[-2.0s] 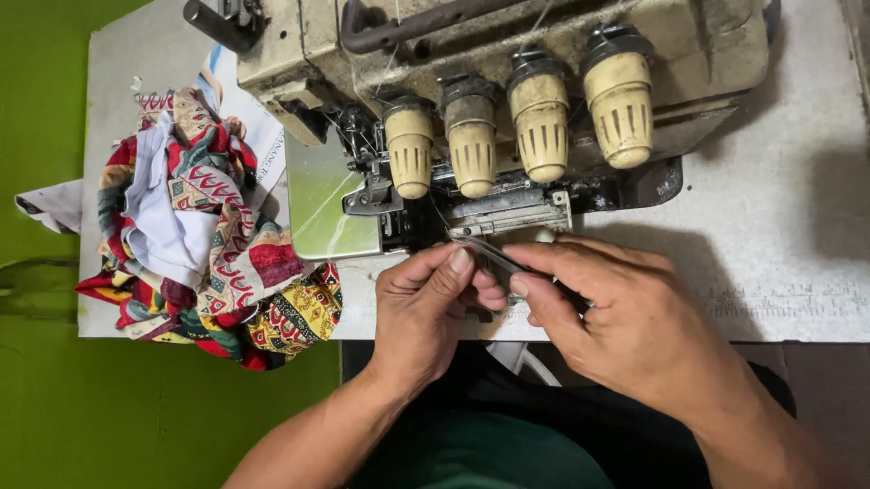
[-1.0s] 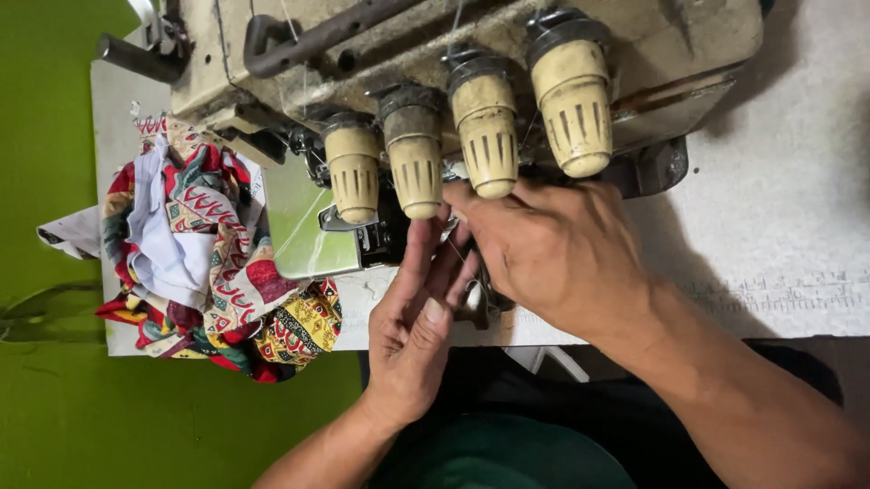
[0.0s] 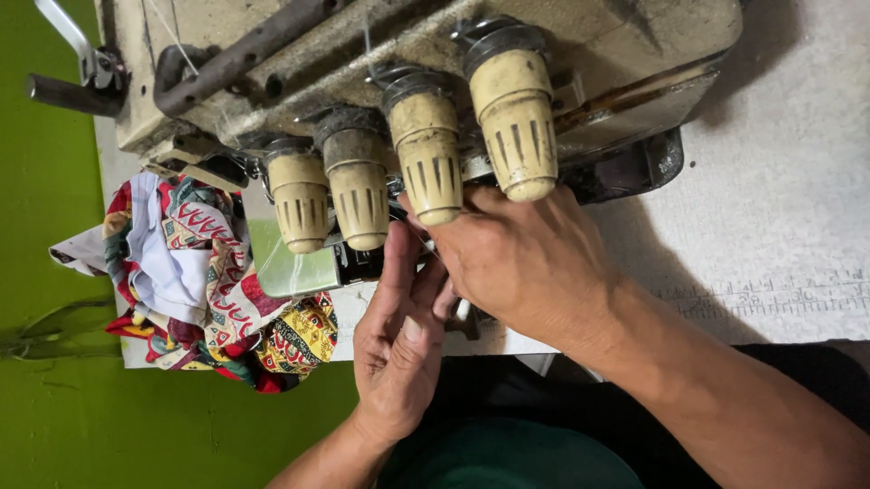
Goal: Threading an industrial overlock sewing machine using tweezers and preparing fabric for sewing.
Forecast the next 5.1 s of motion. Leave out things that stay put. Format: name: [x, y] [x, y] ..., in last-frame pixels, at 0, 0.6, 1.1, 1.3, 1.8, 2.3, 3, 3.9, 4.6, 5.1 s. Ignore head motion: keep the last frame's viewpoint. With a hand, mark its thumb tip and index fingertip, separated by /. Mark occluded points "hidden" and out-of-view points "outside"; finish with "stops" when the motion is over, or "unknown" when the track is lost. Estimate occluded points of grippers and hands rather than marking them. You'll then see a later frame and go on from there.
metal tweezers: hidden hidden hidden hidden hidden hidden hidden hidden [507, 243] [592, 269]
white sewing thread: [424, 247] [427, 247] [426, 247] [427, 248] [426, 246] [425, 246] [417, 242] hidden [438, 224] [494, 231]
left hand: [422, 324]/[398, 230] [421, 326]/[400, 230] [418, 326]/[398, 232] [416, 324]/[399, 232] [418, 326]/[399, 231] [419, 325]/[400, 234] [414, 330]/[391, 237] [402, 333]/[388, 235] [458, 382]/[423, 299] [441, 378]/[401, 301]
right hand: [434, 232]/[422, 208] [441, 228]/[459, 248] [440, 223]/[457, 243] [434, 223]/[452, 241] [431, 232]/[454, 249] [438, 225]/[459, 245] [434, 237]/[406, 209] [406, 230]/[425, 238] [544, 286]/[534, 254] [619, 300]/[607, 272]

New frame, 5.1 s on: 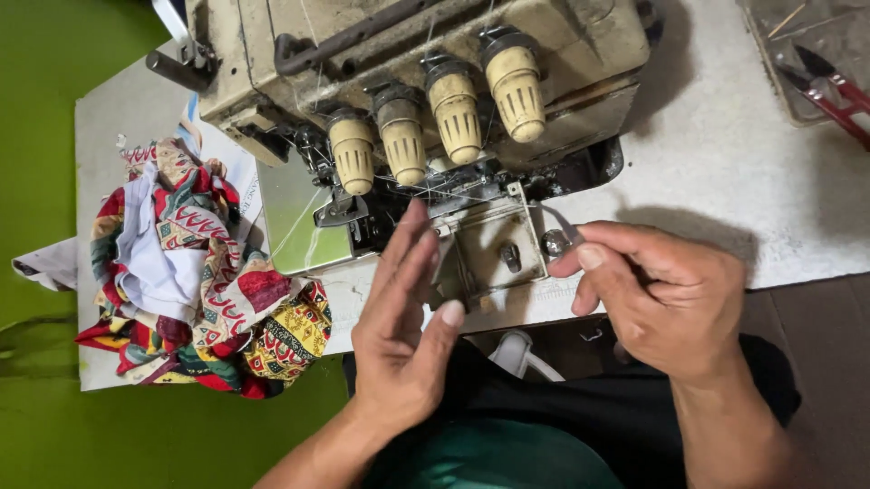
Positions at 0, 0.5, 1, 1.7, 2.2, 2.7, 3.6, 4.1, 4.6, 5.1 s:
metal tweezers: [565, 227] [719, 220] [757, 350] hidden hidden outside outside [836, 163] [756, 181] hidden
hinged front cover of the sewing machine: [489, 249] [489, 249] [489, 249] [489, 249] [489, 249] [482, 259] [471, 197] [464, 219] [439, 210] [439, 210]
white sewing thread: [489, 201] [607, 174] [610, 198] hidden hidden hidden hidden hidden hidden hidden
left hand: [454, 309]/[425, 241] [492, 342]/[471, 275] [577, 251]/[567, 186] [660, 258]/[696, 245] outside [460, 342]/[444, 274] [480, 307]/[480, 264] [481, 321]/[491, 281] [444, 340]/[467, 311] [461, 345]/[483, 346]
right hand: [586, 249]/[577, 229] [706, 254]/[716, 229] [826, 253]/[830, 305] outside/[854, 255] unknown

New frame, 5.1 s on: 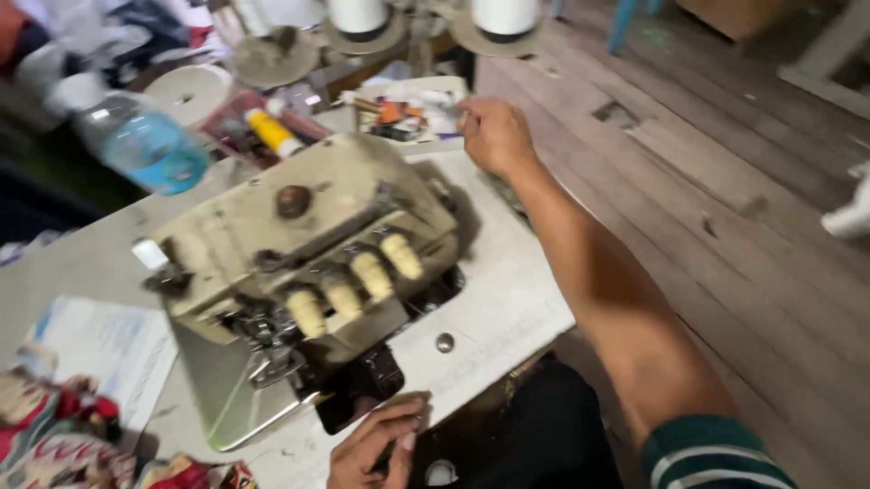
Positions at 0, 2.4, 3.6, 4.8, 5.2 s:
patterned garment with white lining: [75, 441] [75, 441] [139, 460] [151, 475] [124, 480]
left hand: [408, 430]/[423, 426] outside outside outside outside
right hand: [473, 119]/[458, 110] [554, 301]/[562, 316] [87, 471]/[81, 470] outside outside

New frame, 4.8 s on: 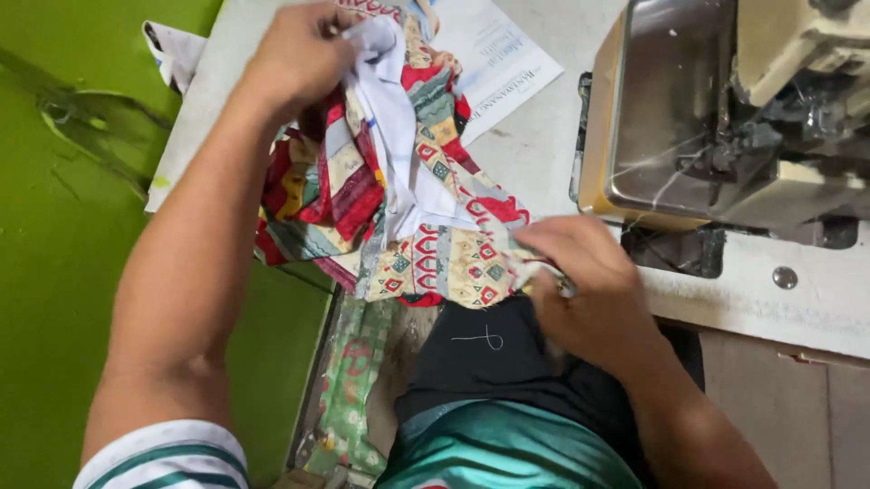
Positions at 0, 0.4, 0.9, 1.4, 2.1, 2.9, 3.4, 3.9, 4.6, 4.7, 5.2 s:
patterned garment with white lining: [394, 177] [378, 168] [426, 166] [421, 174] [396, 182] [395, 164] [414, 49] [415, 110] [472, 111] [481, 107] [551, 84]
left hand: [350, 53]/[367, 51] outside [359, 18]/[390, 12] outside [252, 107]/[289, 114] [335, 24]/[337, 27] [491, 117]/[492, 116] [423, 175]/[424, 168] [592, 222]/[607, 202] [598, 196]/[594, 195] [669, 168]/[668, 157]
right hand: [540, 269]/[513, 240] [388, 191]/[396, 186] [535, 127]/[521, 122] [543, 233]/[539, 207] [447, 317]/[425, 305] [437, 269]/[426, 257] [476, 191]/[541, 110] [543, 213]/[541, 207] [609, 231]/[609, 252] [631, 226]/[635, 225] [559, 277]/[534, 264]

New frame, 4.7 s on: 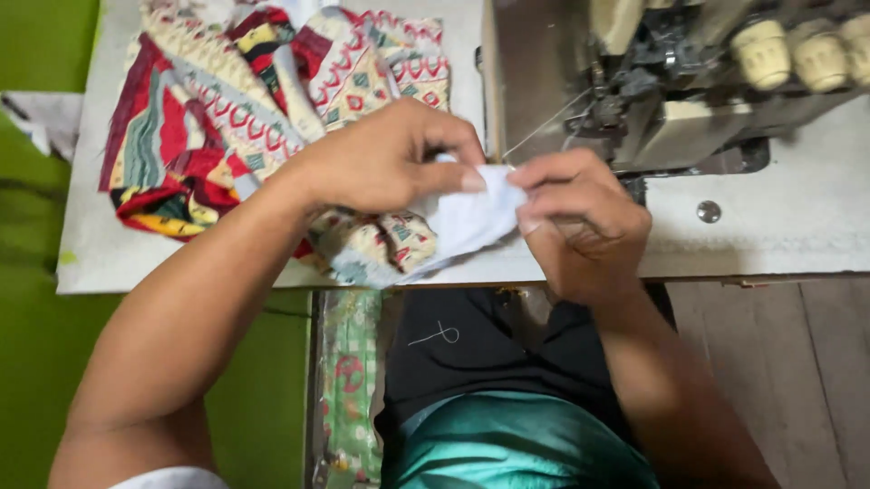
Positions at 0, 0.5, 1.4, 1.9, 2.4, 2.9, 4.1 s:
patterned garment with white lining: [306, 129] [329, 102] [391, 144] [408, 135] [412, 139] [425, 148] [407, 149]
left hand: [481, 186]/[480, 184] [535, 145]/[530, 135] [585, 157]/[583, 136] [588, 150]/[583, 139] [589, 139]/[586, 122] [567, 184]/[598, 151] [551, 243]/[560, 219]
right hand: [522, 209]/[523, 209] [463, 276]/[434, 269] [519, 286]/[523, 267] [550, 291]/[541, 292] [569, 279]/[559, 274] [589, 282]/[576, 280] [585, 230]/[570, 204]

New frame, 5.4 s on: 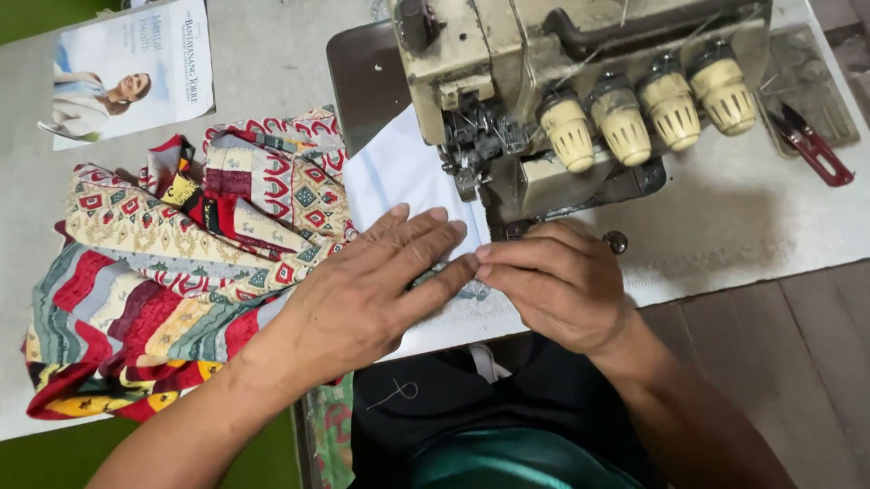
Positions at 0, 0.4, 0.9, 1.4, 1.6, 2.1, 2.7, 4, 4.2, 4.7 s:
patterned garment with white lining: [238, 251] [234, 238] [234, 240] [239, 238] [238, 236] [234, 234] [227, 266] [213, 277] [210, 280] [136, 322]
red thread snips: [812, 144] [812, 144] [812, 144] [812, 144] [812, 144] [822, 143] [841, 201] [600, 293] [567, 288] [401, 295]
left hand: [420, 278]/[472, 259] [421, 267]/[470, 253] [452, 274]/[464, 227] [437, 236]/[454, 187] [426, 218]/[450, 174] [397, 174]/[420, 142] [323, 86]/[329, 21] [278, 285]/[297, 228] [278, 261]/[290, 245] [247, 305]/[251, 324]
right hand: [485, 270]/[477, 267] [483, 255]/[479, 249] [477, 247]/[477, 220] [445, 262]/[466, 207] [419, 266]/[441, 198] [800, 149]/[836, 115] [869, 182]/[863, 167] [606, 292]/[571, 273] [578, 297]/[534, 281] [383, 321]/[394, 288]

